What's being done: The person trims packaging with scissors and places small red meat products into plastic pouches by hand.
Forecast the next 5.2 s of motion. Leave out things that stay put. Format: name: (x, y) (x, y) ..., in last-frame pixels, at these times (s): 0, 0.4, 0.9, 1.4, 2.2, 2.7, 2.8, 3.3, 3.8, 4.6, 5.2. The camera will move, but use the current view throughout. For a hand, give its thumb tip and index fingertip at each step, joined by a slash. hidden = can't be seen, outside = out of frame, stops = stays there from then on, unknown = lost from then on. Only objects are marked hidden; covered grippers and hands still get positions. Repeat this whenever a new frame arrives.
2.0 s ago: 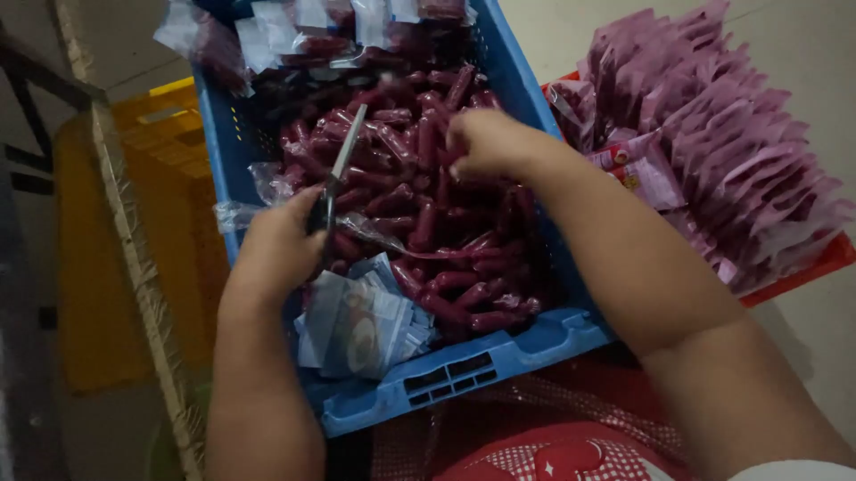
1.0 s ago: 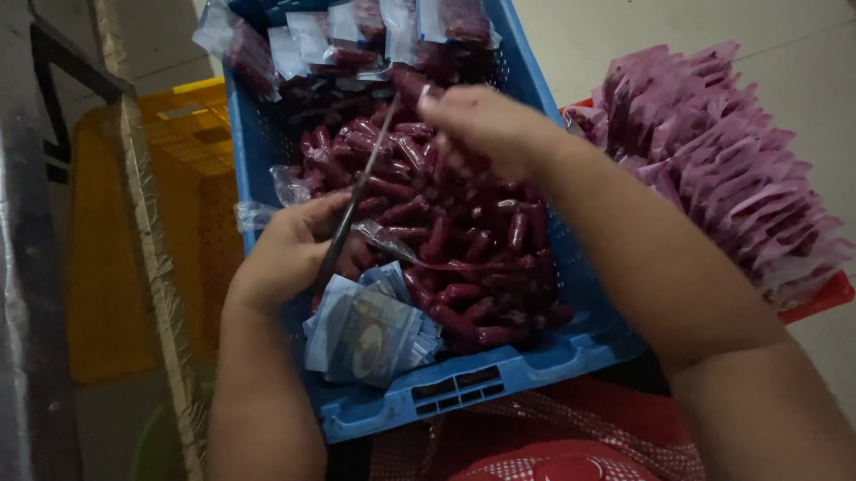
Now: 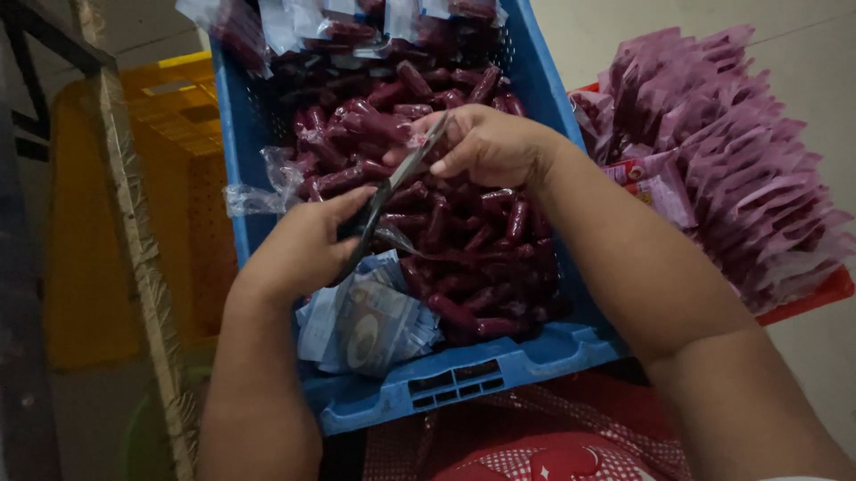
black-handled scissors: (385, 191) (378, 189) (410, 207) (416, 200) (344, 182) (351, 181) (355, 180) (374, 206) (392, 187) (390, 180) (395, 193)
short string of red sausages: (431, 142) (431, 139) (456, 137) (449, 136) hidden hidden hidden hidden hidden hidden hidden
long string of red sausages: hidden hidden hidden hidden hidden (501, 134) (524, 138) (464, 143) (449, 142) (431, 142) (460, 135)
left hand: (373, 248)/(379, 190) (377, 243)/(383, 188) (378, 253)/(395, 203) (387, 244)/(402, 191) (332, 234)/(333, 187) (337, 233)/(338, 182) (342, 232)/(343, 183) (373, 257)/(379, 212) (397, 237)/(392, 186) (376, 232)/(379, 175) (377, 234)/(379, 183)
right hand: (431, 175)/(397, 136) (433, 163)/(402, 124) (453, 132)/(437, 109) (446, 141)/(428, 124) (467, 226)/(466, 202) (494, 89)/(483, 125) (493, 10)/(493, 57) (443, 138)/(434, 103) (433, 164)/(421, 134) (420, 164)/(413, 148) (447, 111)/(445, 91)

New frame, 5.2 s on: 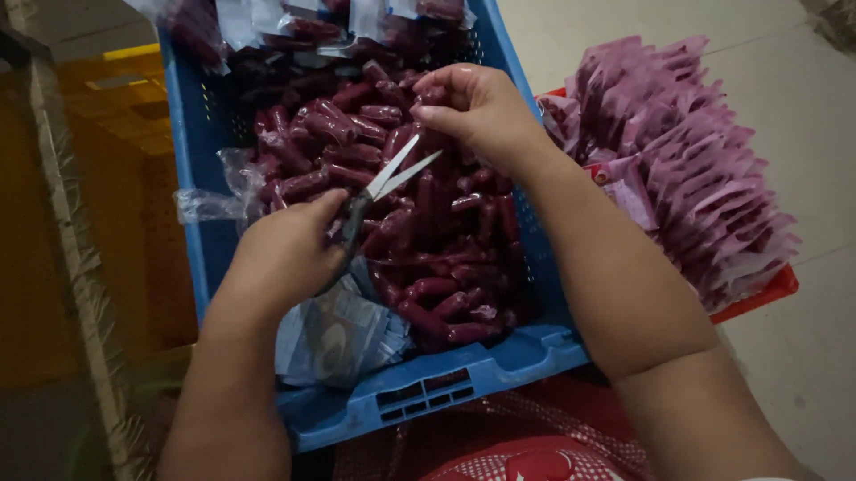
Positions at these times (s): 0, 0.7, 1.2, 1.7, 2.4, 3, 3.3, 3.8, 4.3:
black-handled scissors: (364, 199) (377, 197) (317, 162) (347, 195) (360, 178) (307, 147) (268, 136) (276, 156) (272, 192)
long string of red sausages: (431, 140) (418, 143) (381, 122) (408, 117) (389, 121) hidden hidden hidden hidden
left hand: (345, 242)/(347, 189) (350, 241)/(362, 186) (338, 216)/(348, 179) (351, 240)/(363, 202) (360, 242)/(356, 187) (321, 213)/(321, 174) (296, 188)/(277, 151) (292, 202)/(294, 171) (282, 223)/(273, 206)
right hand: (417, 116)/(414, 94) (404, 127)/(397, 106) (393, 162)/(371, 149) (403, 134)/(391, 122) (395, 159)/(394, 135) (434, 82)/(428, 58) (454, 119)/(440, 93) (453, 121)/(451, 98) (405, 146)/(381, 94)

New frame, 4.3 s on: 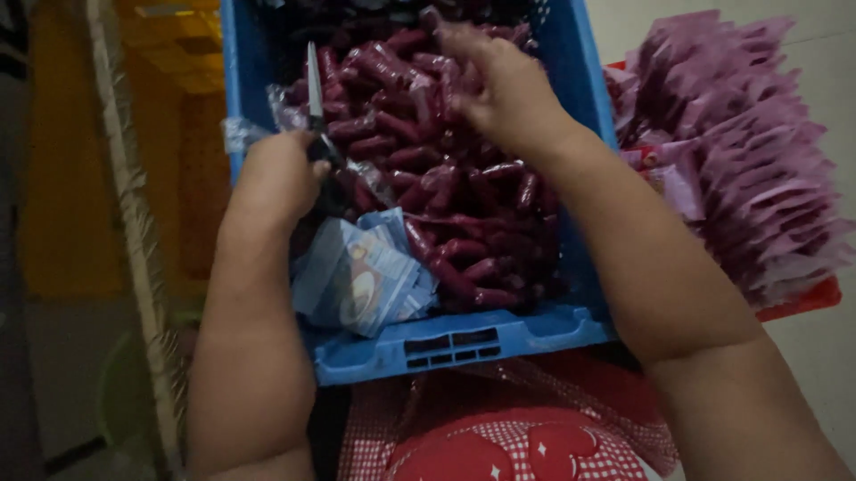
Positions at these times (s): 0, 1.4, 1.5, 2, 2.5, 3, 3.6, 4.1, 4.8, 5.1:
black-handled scissors: (318, 131) (345, 89) stops
blue-printed clear plastic pouch: (361, 278) (390, 72) (402, 75) (475, 47) (542, 53) (487, 78) (470, 113) (464, 116) (449, 58) (449, 44)
small red sausage: hidden hidden hidden hidden hidden (415, 85) (457, 99) (459, 97) hidden hidden
left hand: (325, 165)/(316, 147) (367, 126)/(359, 127) (406, 144)/(395, 126) (468, 67)/(450, 59) (423, 96)/(399, 81) (423, 111)/(425, 70) (454, 98)/(455, 106) (449, 79)/(449, 89) (432, 90)/(425, 93) (427, 84)/(421, 81)
right hand: (459, 97)/(443, 37) (391, 108)/(391, 104) (393, 113)/(388, 112) (454, 41)/(474, 70) (557, 18)/(555, 7) (519, 36)/(491, 23) (458, 51)/(448, 46) (457, 54)/(441, 46) (459, 46)/(448, 51) (447, 33)/(452, 42)

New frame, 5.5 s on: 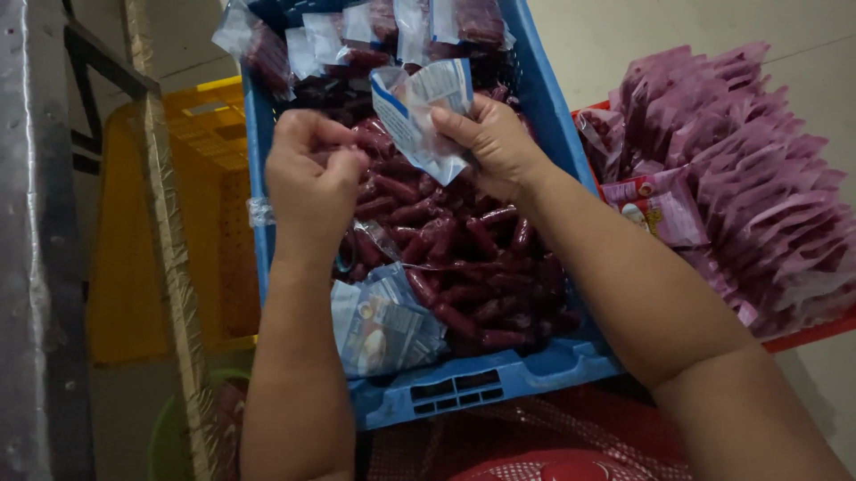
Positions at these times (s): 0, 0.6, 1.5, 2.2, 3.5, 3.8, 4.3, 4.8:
blue-printed clear plastic pouch: (425, 118) (425, 153) (408, 122) (439, 94) (426, 119) (409, 133) (419, 136) (447, 103)
small red sausage: hidden hidden (436, 152) (450, 140) (443, 169) (426, 182) (443, 166) (457, 152)
small red sausage: hidden hidden hidden (364, 136) (352, 166) (379, 164) (413, 162) (442, 129)
left hand: (350, 154)/(353, 138) (387, 181)/(383, 177) (392, 172)/(378, 171) (368, 162)/(367, 136) (351, 181)/(345, 163) (367, 178)/(361, 171) (381, 175)/(380, 176) (383, 202)/(394, 176)
right hand: (426, 107)/(435, 109) (419, 136)/(423, 141) (435, 133)/(414, 127) (498, 58)/(427, 74) (463, 94)/(428, 110) (426, 103)/(400, 128) (426, 105)/(413, 129) (470, 76)/(434, 86)

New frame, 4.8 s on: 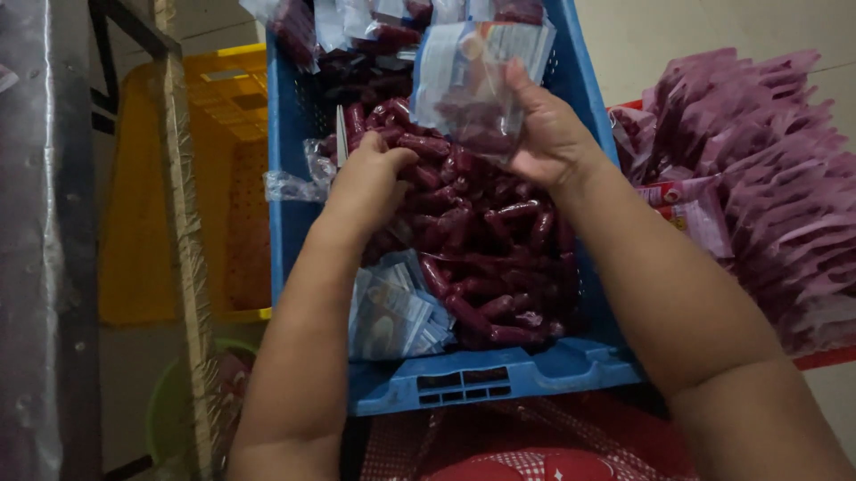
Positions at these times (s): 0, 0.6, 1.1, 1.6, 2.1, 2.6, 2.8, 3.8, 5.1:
blue-printed clear plastic pouch: (479, 88) (450, 110) (448, 128) (475, 96) (434, 138) (439, 151) (450, 130) (434, 143) (473, 113)
small red sausage: (484, 140) (467, 162) (475, 156) (482, 151) hidden hidden hidden hidden hidden
small red sausage: (471, 115) (450, 141) (463, 134) (475, 127) hidden hidden hidden hidden hidden
small red sausage: (401, 163) (372, 127) (422, 140) (483, 99) hidden hidden hidden hidden hidden
small red sausage: hidden hidden hidden hidden (401, 137) (438, 140) (454, 125) hidden hidden
small red sausage: hidden hidden hidden hidden hidden hidden hidden (397, 139) (483, 84)
left hand: (401, 186)/(415, 160) (366, 145)/(361, 124) (416, 147)/(401, 153) (366, 181)/(366, 172) (397, 153)/(388, 142) (413, 146)/(398, 158) (382, 154)/(365, 134) (400, 159)/(392, 141) (215, 102)/(213, 97)
right hand: (508, 61)/(466, 69) (499, 74)/(436, 87) (443, 103)/(445, 120) (547, 43)/(466, 79) (486, 92)/(419, 111) (446, 118)/(435, 127) (469, 94)/(444, 108) (503, 85)/(417, 106) (510, 69)/(478, 82)

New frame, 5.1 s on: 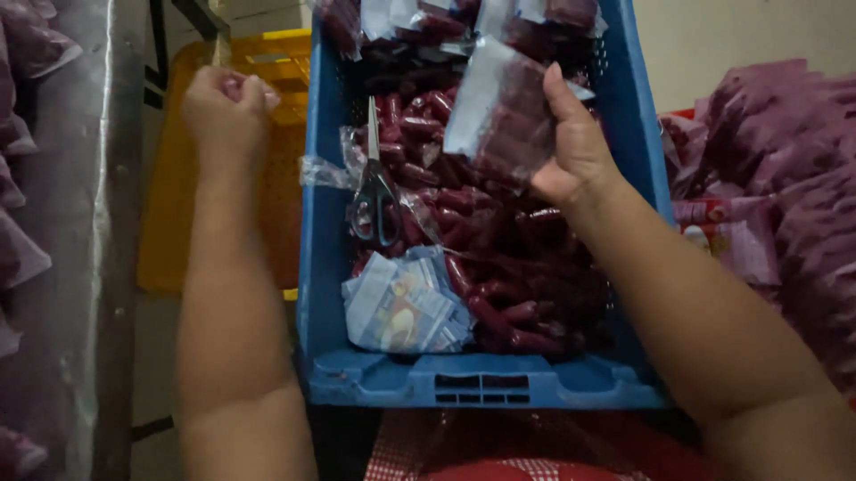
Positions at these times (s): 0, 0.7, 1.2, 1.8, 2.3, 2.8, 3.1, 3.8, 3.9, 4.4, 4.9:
blue-printed clear plastic pouch: (508, 112) (490, 122) (400, 82) outside hidden hidden hidden hidden hidden hidden hidden
blue-printed clear plastic pouch: (399, 305) (399, 305) (399, 305) (399, 305) (399, 305) (397, 292) (395, 266) (517, 101) (536, 83) (541, 88) (559, 119)
small red sausage: (522, 83) (503, 87) hidden hidden hidden hidden hidden hidden hidden hidden hidden
left hand: (253, 84)/(251, 79) (390, 66)/(345, 27) (372, 24)/(379, 21) outside (416, 178)/(410, 169) (406, 291)/(420, 241) (391, 237)/(401, 232) (509, 9)/(496, 56) (505, 0)/(491, 21) (508, 77)/(501, 87) (487, 144)/(466, 137)
right hand: (552, 69)/(517, 80) (530, 75)/(504, 86) (525, 77)/(522, 84) (534, 79)/(532, 70) (491, 98)/(493, 57) (460, 164)/(442, 130) (462, 164)/(447, 142) (524, 122)/(497, 102) (519, 104)/(521, 83) (563, 52)/(570, 37) (585, 66)/(564, 47)

